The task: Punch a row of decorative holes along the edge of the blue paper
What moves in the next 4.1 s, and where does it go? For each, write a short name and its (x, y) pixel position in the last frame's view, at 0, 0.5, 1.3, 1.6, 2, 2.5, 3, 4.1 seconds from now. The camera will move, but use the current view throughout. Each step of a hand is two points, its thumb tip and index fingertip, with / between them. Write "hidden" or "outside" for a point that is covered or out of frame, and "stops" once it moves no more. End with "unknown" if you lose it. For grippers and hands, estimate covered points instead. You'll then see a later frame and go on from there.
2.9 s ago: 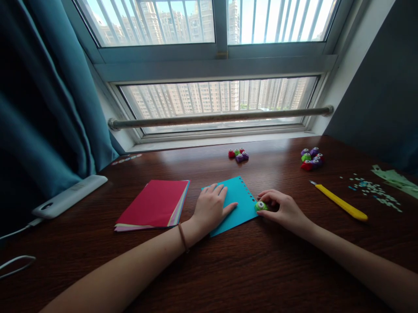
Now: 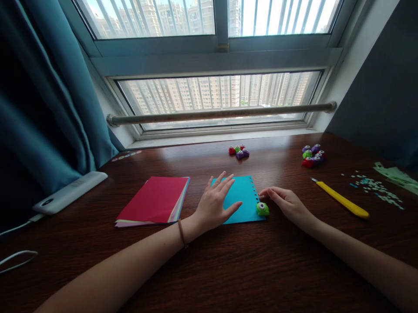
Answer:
left hand: (240, 202)/(236, 180) (244, 216)/(242, 189) (245, 217)/(240, 189) (245, 217)/(241, 189) (245, 215)/(241, 188) (245, 215)/(251, 195) (260, 222)/(270, 202) (267, 216)/(267, 205)
right hand: (267, 191)/(260, 197) (262, 202)/(259, 202) (261, 217)/(256, 206) (261, 217)/(257, 206) (259, 210)/(256, 199) (258, 215)/(252, 198) (260, 215)/(255, 207) (261, 217)/(254, 200)

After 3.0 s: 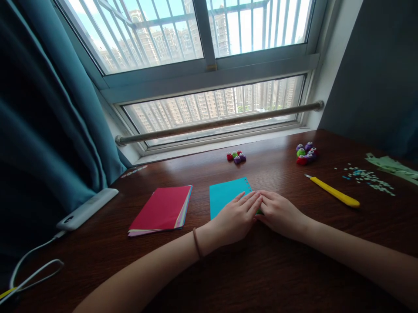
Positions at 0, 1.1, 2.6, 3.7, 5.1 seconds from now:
green craft punch: (261, 211) hidden (265, 195) (270, 204) (300, 165)
left hand: (256, 219)/(264, 200) (262, 212)/(262, 203) (246, 220)/(244, 188) (245, 220)/(244, 188) unknown
right hand: (257, 214)/(253, 206) (259, 215)/(251, 200) (265, 192)/(265, 199) (260, 208)/(260, 209) (288, 164)/(291, 167)

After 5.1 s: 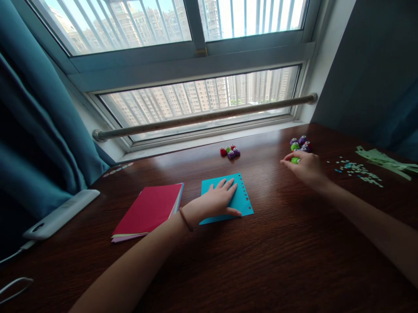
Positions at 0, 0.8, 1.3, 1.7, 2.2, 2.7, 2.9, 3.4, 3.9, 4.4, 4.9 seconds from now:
blue paper sheet: (225, 197) (225, 197) (225, 197) (225, 197) (225, 197) (226, 198) (226, 199) (236, 203) (239, 204) (236, 206) (229, 207)
green craft punch: (295, 160) (302, 160) (304, 160) (295, 155) (291, 154) stops
purple craft punch: (231, 156) (231, 156) (231, 156) (231, 156) (231, 156) (231, 156) (228, 156) (237, 159) (238, 159) (233, 156) (235, 146)

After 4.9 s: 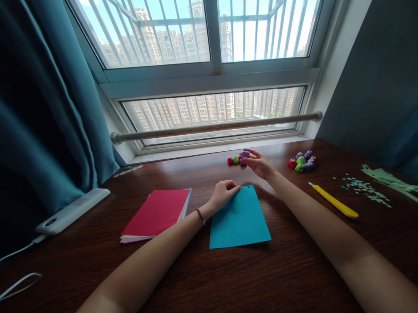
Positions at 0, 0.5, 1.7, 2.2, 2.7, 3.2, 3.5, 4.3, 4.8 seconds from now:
blue paper sheet: (238, 216) (241, 215) (241, 216) (241, 217) (242, 219) (244, 226) stops
purple craft punch: (245, 156) (264, 179) (259, 185) (258, 187) (256, 190) (255, 193) stops
left hand: (241, 187)/(238, 192) (239, 185)/(237, 189) (240, 186)/(238, 190) (240, 187)/(238, 191) (241, 189)/(239, 192) (241, 193)/(239, 196) stops
right hand: (244, 161)/(243, 152) (264, 186)/(263, 175) (260, 193)/(257, 182) (260, 195)/(256, 184) (258, 196)/(253, 188) (256, 198)/(253, 191) stops

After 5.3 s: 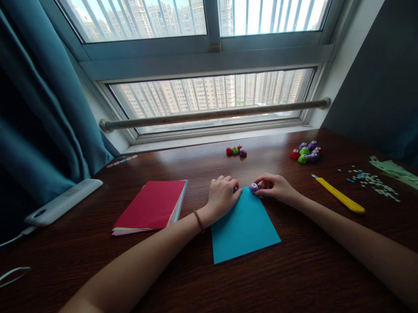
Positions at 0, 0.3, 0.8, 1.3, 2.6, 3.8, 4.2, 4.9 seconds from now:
purple craft punch: (254, 188) (255, 188) hidden hidden hidden (267, 177) (260, 193) (250, 182)
yellow craft knife: (339, 195) (339, 195) (339, 195) (339, 195) (339, 195) (339, 195) (339, 195) (309, 188)
left hand: (242, 189)/(237, 190) (244, 187)/(246, 174) (245, 199)/(260, 185) (245, 201)/(259, 187) (254, 203)/(259, 183) (257, 203)/(256, 183) (265, 202)/(263, 194) (255, 186)/(256, 187)
right hand: (255, 193)/(254, 185) (255, 191)/(250, 178) (254, 195)/(250, 186) (253, 198)/(249, 184) (255, 196)/(250, 188) (271, 169)/(263, 172) (263, 183)/(261, 187) (314, 177)/(319, 181)

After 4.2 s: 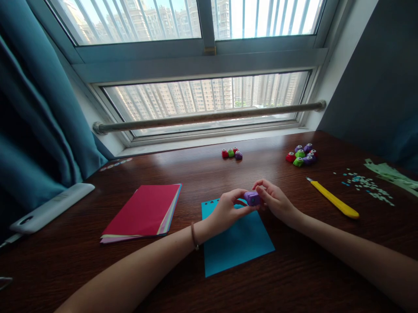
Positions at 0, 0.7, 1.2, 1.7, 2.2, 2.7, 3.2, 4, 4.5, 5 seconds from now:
purple craft punch: (253, 198) (243, 187) (240, 186) (241, 187) (239, 187) (238, 184) (244, 192) (247, 196) stops
yellow craft knife: (334, 199) (302, 193) (272, 187) (265, 199) (267, 197) (267, 199) (291, 175) (292, 178) (304, 183) (320, 191)
left hand: (258, 208)/(257, 199) (248, 192)/(250, 192) (245, 191)/(246, 191) (248, 196)/(244, 186) (246, 194)/(241, 188) (244, 192)/(239, 182) (244, 200)/(245, 182) (251, 206)/(249, 189) stops
right hand: (255, 188)/(254, 192) (309, 180)/(314, 185) (266, 188)/(261, 190) (264, 201)/(255, 197) (268, 200)/(262, 197) (267, 202)/(263, 200) (284, 171)/(288, 171) (285, 173)/(289, 175) (296, 178)/(296, 181) unknown

